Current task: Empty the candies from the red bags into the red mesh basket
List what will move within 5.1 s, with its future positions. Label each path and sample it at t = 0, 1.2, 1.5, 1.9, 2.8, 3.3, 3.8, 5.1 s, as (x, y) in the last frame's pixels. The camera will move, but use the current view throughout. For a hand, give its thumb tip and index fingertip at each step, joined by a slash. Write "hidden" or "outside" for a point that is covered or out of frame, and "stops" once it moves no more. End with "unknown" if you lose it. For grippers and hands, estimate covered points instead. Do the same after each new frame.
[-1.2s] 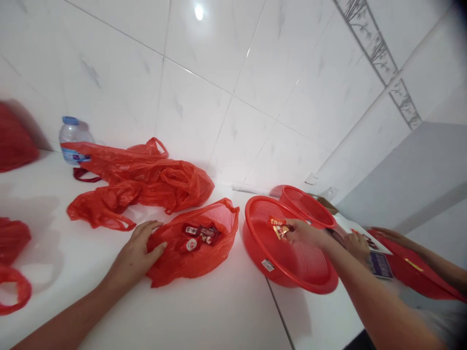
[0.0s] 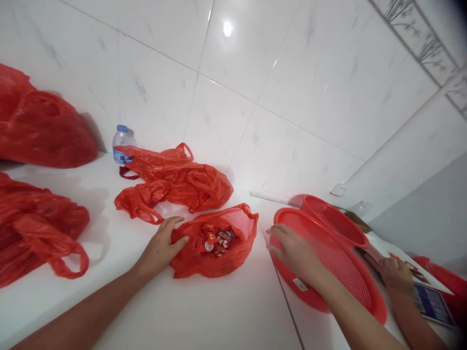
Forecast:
red plastic bag: (215, 245) (224, 219) (215, 246) (209, 243) (217, 246) (215, 253) (214, 260) (216, 259)
left hand: (185, 234)/(184, 219) (211, 149)/(204, 123) (160, 201)/(150, 169) (201, 251)/(189, 216) (208, 221)/(210, 220) (201, 220)/(203, 225) (205, 221)/(205, 230) (210, 221)/(213, 218)
right hand: (271, 244)/(265, 233) (299, 208)/(293, 213) (265, 248)/(264, 218) (218, 253)/(226, 211) (229, 217)/(223, 219) (237, 217)/(226, 226) (220, 222)/(208, 217) (226, 220)/(215, 226)

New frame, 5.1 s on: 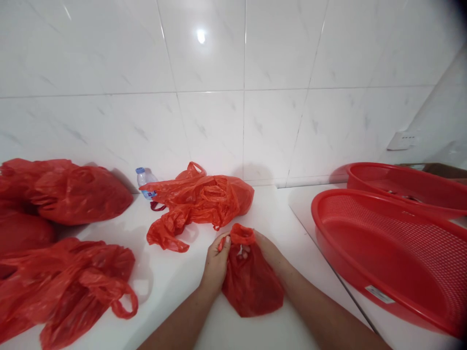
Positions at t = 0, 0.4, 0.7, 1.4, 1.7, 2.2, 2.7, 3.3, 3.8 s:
red plastic bag: (251, 279) (252, 283) (253, 282) (258, 278) (272, 279) (193, 279) (68, 284) (60, 274) (60, 274)
red plastic bag: (168, 229) (168, 229) (168, 229) (168, 229) (168, 229) (168, 229) (168, 229) (182, 230) (195, 226)
left hand: (233, 237)/(238, 231) (239, 245)/(244, 240) (243, 249)/(239, 253) outside (286, 302)/(270, 252) (172, 275)/(190, 254) (81, 266)/(68, 255) (188, 248)/(188, 233) (196, 251)/(191, 226)
right hand: (251, 230)/(242, 238) (243, 246)/(241, 241) (246, 245)/(242, 240) (257, 235)/(257, 230) (258, 229)/(257, 229) (258, 229)/(258, 226) (257, 231)/(256, 229) (247, 240)/(244, 224) (238, 213)/(248, 197)

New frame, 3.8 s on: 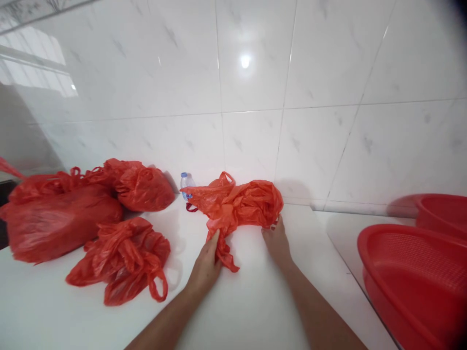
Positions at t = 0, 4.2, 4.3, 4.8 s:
red plastic bag: (222, 231) hidden hidden (262, 278)
bundle of red plastic bags: (254, 203) (242, 210) stops

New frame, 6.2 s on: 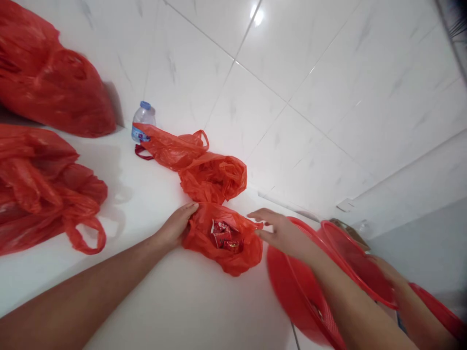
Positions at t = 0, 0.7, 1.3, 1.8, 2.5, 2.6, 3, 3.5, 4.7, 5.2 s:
red plastic bag: (223, 239) (223, 239) (223, 241) (222, 242) (244, 222) (243, 243) (215, 261) (213, 251) (221, 245) (219, 253)
handful of wrapped candies: (318, 313) (301, 275) (285, 237) (222, 237) hidden hidden hidden hidden hidden hidden
left hand: (203, 206)/(206, 207) (205, 209)/(207, 206) (206, 209)/(210, 208) (206, 210)/(207, 210) (227, 176)/(232, 156) (216, 172)/(229, 154) (195, 195)/(200, 159) (215, 233)/(207, 205) (214, 204)/(207, 216) (226, 221)/(221, 208)

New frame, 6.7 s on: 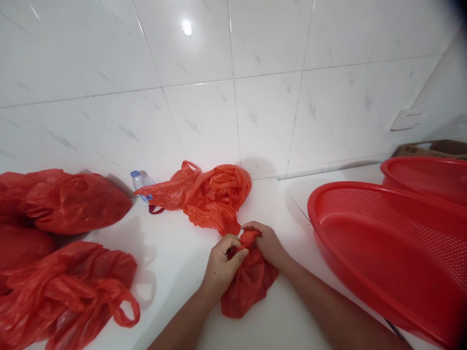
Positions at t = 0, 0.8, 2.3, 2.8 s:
red plastic bag: (248, 275) (252, 286) outside hidden

